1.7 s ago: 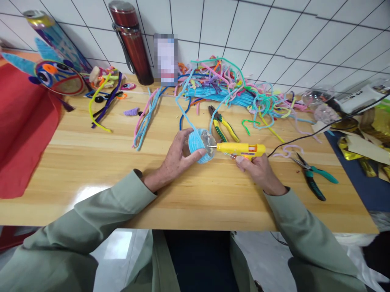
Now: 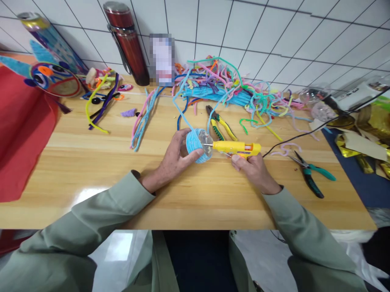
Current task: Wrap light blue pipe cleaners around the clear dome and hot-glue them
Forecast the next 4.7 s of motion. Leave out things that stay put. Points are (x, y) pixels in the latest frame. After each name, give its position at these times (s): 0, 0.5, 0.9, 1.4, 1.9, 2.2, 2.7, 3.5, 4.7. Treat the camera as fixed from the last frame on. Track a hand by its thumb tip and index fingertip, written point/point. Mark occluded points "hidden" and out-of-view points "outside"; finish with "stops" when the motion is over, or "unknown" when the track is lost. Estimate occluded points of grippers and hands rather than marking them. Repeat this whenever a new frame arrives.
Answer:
yellow hot glue gun: (238, 148) (236, 148) (236, 148) (236, 149) (238, 148) (235, 148) (236, 148) (237, 147) (246, 140)
left hand: (201, 152)/(192, 132) (201, 153)/(192, 132) (202, 153)/(193, 132) (202, 153)/(194, 132) (201, 153)/(194, 133) (203, 155)/(194, 133) (202, 155)/(194, 133) (202, 156)/(194, 133) (204, 159)/(201, 138)
right hand: (230, 156)/(237, 166) (228, 156)/(236, 166) (228, 156)/(235, 166) (229, 157)/(236, 166) (229, 155)/(233, 164) (226, 156)/(231, 164) (229, 155)/(234, 165) (229, 154)/(235, 166) (254, 145)/(247, 134)

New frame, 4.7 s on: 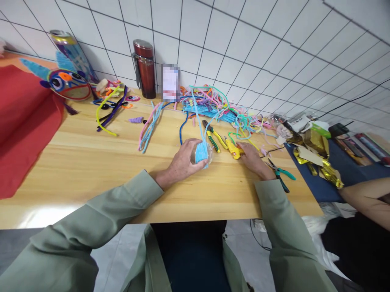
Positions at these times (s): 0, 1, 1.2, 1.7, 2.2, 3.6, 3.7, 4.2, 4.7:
right hand: (240, 153)/(235, 144) (208, 148)/(210, 147) (209, 149)/(212, 148) (207, 148)/(211, 148) (212, 151)/(210, 147) (207, 163)/(206, 152) stops

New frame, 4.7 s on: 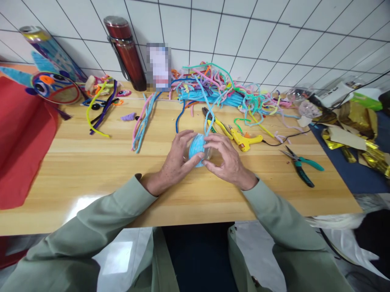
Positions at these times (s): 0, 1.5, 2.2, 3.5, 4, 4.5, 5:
left hand: (202, 156)/(199, 137) (194, 149)/(197, 147) (193, 149)/(198, 148) (192, 145)/(196, 145) (192, 146)/(196, 146) (192, 146)/(199, 147) (191, 146)/(200, 146)
right hand: (203, 159)/(201, 148) (212, 150)/(202, 149) stops

